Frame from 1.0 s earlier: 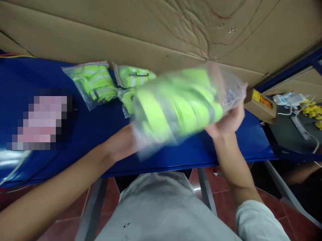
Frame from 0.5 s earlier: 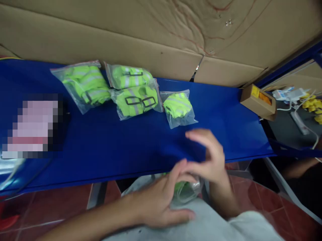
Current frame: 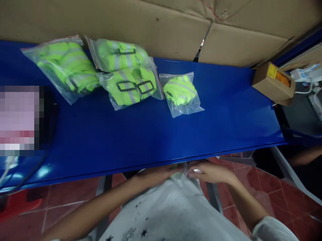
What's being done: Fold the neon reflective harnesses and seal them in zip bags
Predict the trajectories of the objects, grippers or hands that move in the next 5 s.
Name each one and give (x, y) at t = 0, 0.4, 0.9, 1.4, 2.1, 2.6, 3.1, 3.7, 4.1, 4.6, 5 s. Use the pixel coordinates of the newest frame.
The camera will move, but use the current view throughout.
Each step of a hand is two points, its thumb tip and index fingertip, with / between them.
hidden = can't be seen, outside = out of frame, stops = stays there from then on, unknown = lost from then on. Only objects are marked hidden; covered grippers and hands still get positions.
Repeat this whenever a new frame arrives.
zip bag packed with a neon harness: (187, 171) (178, 188) (171, 133) (164, 121) (158, 128) (160, 138) (159, 141) (160, 147) (159, 147) (158, 132) (209, 99)
right hand: (190, 177)/(186, 176) (202, 198)/(193, 194) (190, 141)/(197, 109) (190, 107)/(185, 102) (179, 100)/(182, 105) (175, 109)/(177, 111) (172, 114)/(174, 116) (167, 121)/(168, 121) (169, 120)/(169, 120) (180, 110)/(179, 112) (245, 70)/(237, 80)

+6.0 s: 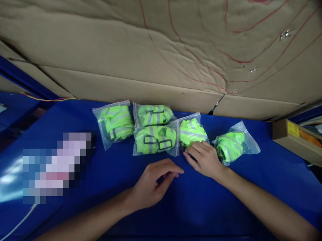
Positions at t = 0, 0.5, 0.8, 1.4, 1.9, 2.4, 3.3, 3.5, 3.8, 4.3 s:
neon reflective harness with black buckle: (155, 139) (155, 139) (155, 139) (161, 153) (168, 154) (169, 168) (162, 147) stops
clear zip bag: (156, 139) (156, 139) (156, 139) (163, 157) (168, 157) (171, 163) (164, 149) (163, 149) (162, 150) (164, 152)
left hand: (174, 174)/(184, 177) (162, 175)/(175, 176) (165, 156)/(164, 134) (157, 160)/(159, 143) (158, 161)/(164, 144) (161, 147)/(164, 142) (175, 174)/(176, 169) (173, 173)/(178, 169) (174, 173)/(177, 172) (152, 159)/(153, 158)
right hand: (184, 154)/(186, 155) (184, 154)/(186, 154) (184, 155)/(186, 155) (185, 153)/(187, 153) (192, 162)/(193, 142) (191, 147)/(189, 151) (178, 175)/(177, 176) (178, 171)/(178, 171) (177, 170)/(178, 168) (184, 159)/(191, 169)

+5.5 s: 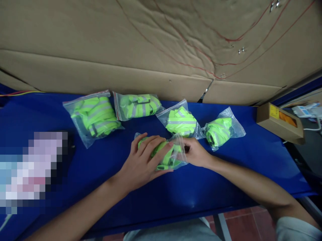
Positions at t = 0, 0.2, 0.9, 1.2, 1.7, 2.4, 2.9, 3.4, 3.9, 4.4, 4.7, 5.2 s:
neon reflective harness with black buckle: (160, 153) (159, 151) (161, 152) (210, 133) (185, 168) (174, 184) (176, 190) (176, 191) (176, 189) (177, 186) stops
clear zip bag: (162, 153) (161, 151) (163, 151) (131, 114) (154, 128) stops
left hand: (171, 166)/(170, 143) (170, 161)/(168, 138) (170, 163)/(173, 143) (140, 135)/(109, 101) (180, 169)/(185, 146) (171, 149)/(175, 151) (177, 164)/(178, 148) (177, 162)/(178, 150) (177, 162)/(178, 150) (176, 162)/(178, 150) (178, 161)/(178, 150) (175, 157)/(173, 148)
right hand: (169, 159)/(170, 151) (167, 159)/(176, 151) (166, 159)/(170, 153) (223, 129)/(215, 126) (193, 145)/(184, 150) (178, 181)/(176, 154) (195, 142)/(191, 146) (189, 106)/(192, 110) (188, 106)/(191, 108) (187, 103)/(190, 106) (187, 102)/(189, 105) (193, 124)/(187, 117)

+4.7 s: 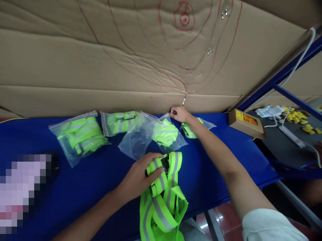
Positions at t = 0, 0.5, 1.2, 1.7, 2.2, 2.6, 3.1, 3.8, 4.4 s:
neon reflective harness with black buckle: (163, 191) (161, 189) (165, 187) (165, 184) (155, 188) (158, 192) (171, 171) (167, 167) (167, 166)
left hand: (162, 167)/(163, 157) (159, 162)/(158, 156) (144, 151)/(155, 146) (153, 167)/(149, 145) (153, 159)/(153, 156) (156, 160)/(158, 159) (148, 129)/(147, 117) (157, 129)/(159, 118) (153, 130)/(153, 117)
right hand: (170, 114)/(171, 116) (172, 132)/(167, 127) (167, 158)/(167, 157) (173, 146)/(164, 143) (176, 153)/(175, 135) (171, 166)/(162, 157) (174, 122)/(170, 109) (166, 131)/(157, 108) (171, 122)/(157, 105)

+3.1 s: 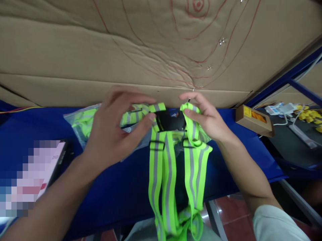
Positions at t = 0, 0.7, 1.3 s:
left hand: (156, 120)/(156, 109) (164, 122)/(166, 111) (161, 122)/(160, 109)
right hand: (182, 115)/(178, 102) (173, 124)/(164, 101) (177, 115)/(164, 99)

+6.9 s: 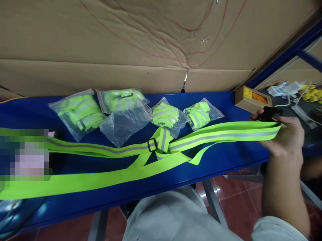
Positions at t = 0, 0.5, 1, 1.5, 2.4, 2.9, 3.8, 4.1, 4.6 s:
neon reflective harness with black buckle: (160, 147) (161, 147) (168, 152) (162, 157) (166, 151) (161, 136) (153, 124) (152, 130) (167, 131)
right hand: (277, 118)/(271, 113) (279, 121)/(281, 124) (227, 135)/(220, 116) (188, 148)/(169, 134) (184, 134)/(176, 109) (195, 21)/(159, 43) (145, 82)/(144, 18) (157, 102)/(154, 70) unknown

